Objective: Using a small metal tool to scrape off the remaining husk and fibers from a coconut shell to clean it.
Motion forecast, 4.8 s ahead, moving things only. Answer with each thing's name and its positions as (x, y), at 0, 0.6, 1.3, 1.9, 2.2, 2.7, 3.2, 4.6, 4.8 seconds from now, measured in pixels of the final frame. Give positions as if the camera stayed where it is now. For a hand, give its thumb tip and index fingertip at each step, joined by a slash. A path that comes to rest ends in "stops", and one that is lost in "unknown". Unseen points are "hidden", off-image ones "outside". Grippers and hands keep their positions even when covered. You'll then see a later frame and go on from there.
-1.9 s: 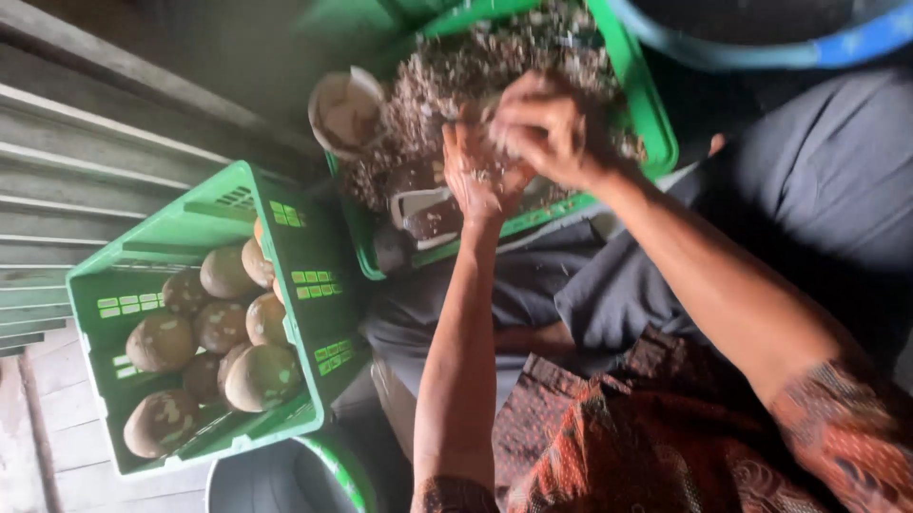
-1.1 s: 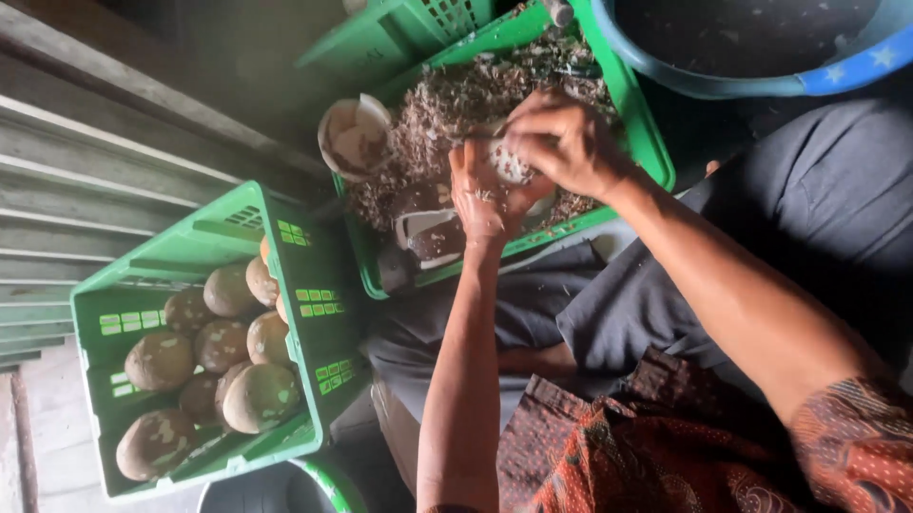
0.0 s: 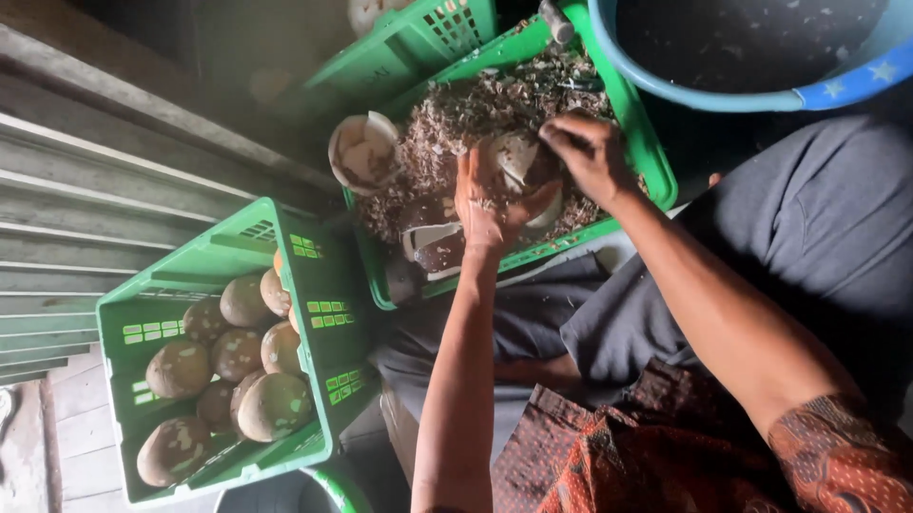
small metal scraping knife: (485, 151) (481, 158) (483, 168) (484, 176) (491, 155) (528, 94) hidden (493, 161) (552, 127)
left hand: (555, 190)/(496, 140) (550, 186)/(503, 143) (563, 197)/(494, 137) (538, 173)/(475, 136) (555, 178)/(490, 146) (560, 198)/(486, 146) (560, 194)/(490, 137) (560, 193)/(484, 137) (562, 197)/(481, 140)
right hand: (542, 134)/(542, 132) (507, 166)/(506, 169) (530, 146)/(528, 143) (501, 180)/(493, 165) (505, 155)/(505, 149) (543, 109)/(535, 109) (504, 128)/(511, 139) (509, 166)/(505, 160) (546, 130)/(544, 125)

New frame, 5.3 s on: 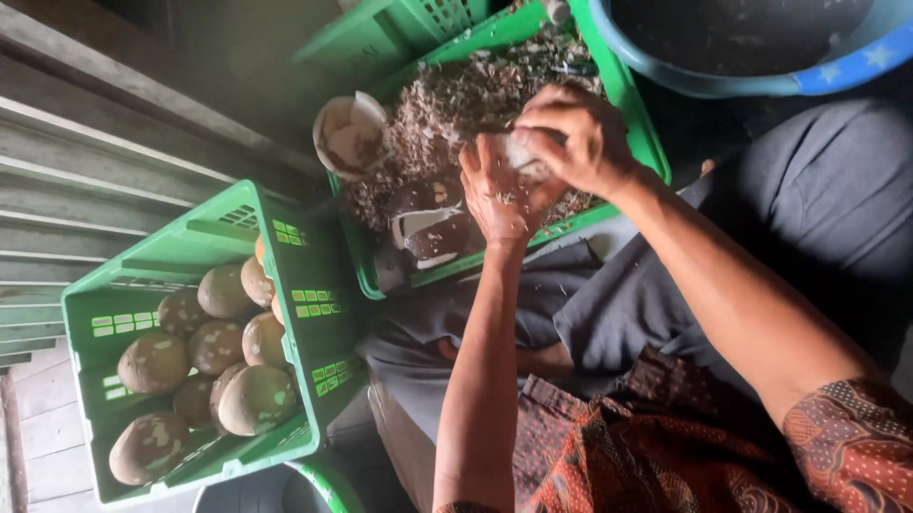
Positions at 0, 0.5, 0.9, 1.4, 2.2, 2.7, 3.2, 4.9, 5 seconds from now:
small metal scraping knife: (548, 116) (547, 117) (546, 118) (511, 127) (555, 75) (528, 120) (554, 59) (522, 122) (524, 121)
left hand: (561, 181)/(493, 131) (562, 166)/(487, 125) (565, 172)/(497, 117) (569, 174)/(513, 149) (563, 172)/(493, 122) (551, 176)/(496, 126) (550, 164)/(490, 126) (551, 161)/(467, 146) (555, 168)/(472, 138)
right hand: (519, 133)/(520, 131) (530, 127)/(525, 124) (547, 123)/(541, 125) (517, 132)/(515, 128) (566, 102)/(564, 98) (551, 121)/(550, 115) (567, 88)/(552, 91) (512, 127)/(512, 123) (519, 130)/(520, 129)

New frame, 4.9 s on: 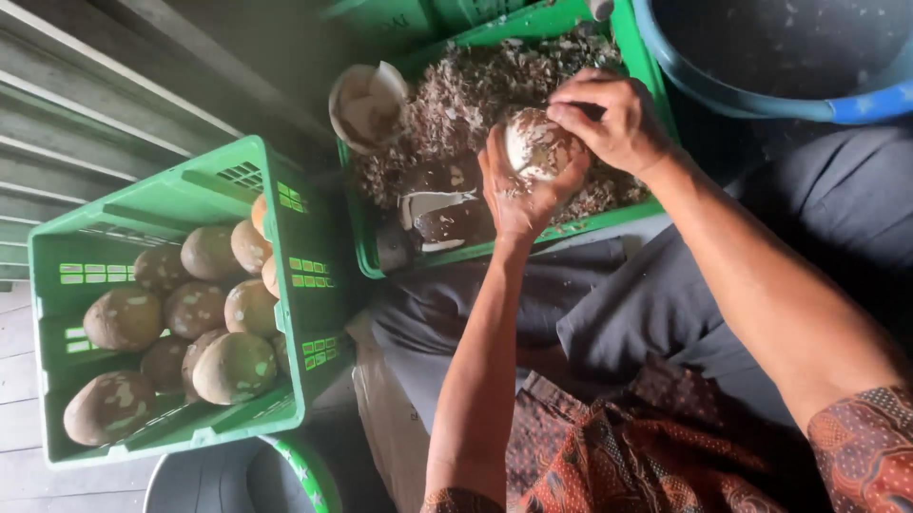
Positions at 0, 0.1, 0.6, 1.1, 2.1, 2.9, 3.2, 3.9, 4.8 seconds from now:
partly peeled coconut: (539, 145) (531, 140) (540, 147) (542, 153) (546, 145) (548, 148) (557, 147) (557, 148) (564, 142)
small metal scraping knife: (553, 104) (555, 103) (549, 109) (539, 120) hidden hidden (540, 112) (574, 69) (566, 99)
left hand: (574, 150)/(488, 124) (578, 158)/(492, 118) (580, 162)/(508, 116) (577, 165)/(501, 120) (581, 168)/(511, 108) (575, 169)/(526, 112) (586, 168)/(523, 128) (571, 174)/(518, 103) (593, 164)/(521, 109)
right hand: (543, 108)/(541, 105) (550, 113)/(549, 112) (538, 117)/(540, 111) (547, 134)/(548, 128) (540, 120)/(540, 117) (545, 131)/(543, 124) (547, 126)/(545, 122) (591, 99)/(585, 99) (560, 116)/(559, 115)

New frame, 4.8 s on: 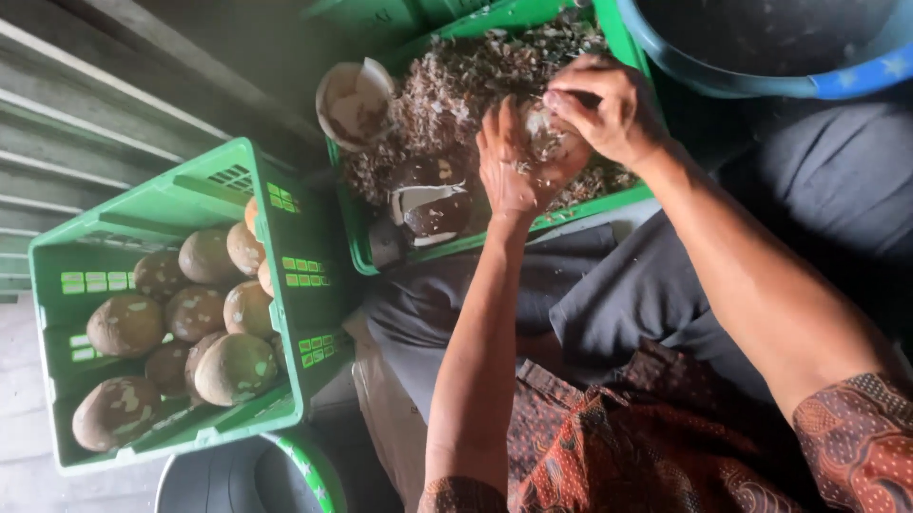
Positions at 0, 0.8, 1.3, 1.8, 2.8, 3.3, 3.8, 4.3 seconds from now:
partly peeled coconut: (552, 140) (554, 151) (539, 151) (526, 155) (526, 150) (530, 147) stops
small metal scraping knife: (549, 97) (575, 75) (554, 79) (500, 148) (533, 108) (547, 91) (495, 125) (542, 77)
left hand: (581, 160)/(508, 109) (574, 186)/(524, 104) (564, 179)/(507, 109) (557, 165)/(516, 120) (563, 157)/(507, 120) (563, 154)/(511, 122) (571, 158)/(515, 134) (566, 157)/(504, 113)
right hand: (544, 113)/(544, 112) (572, 95)/(573, 98) (569, 110)/(567, 107) (537, 137)/(537, 133) (529, 126)/(528, 121) (568, 104)/(569, 102) (518, 120)/(517, 117) (559, 97)/(555, 97)

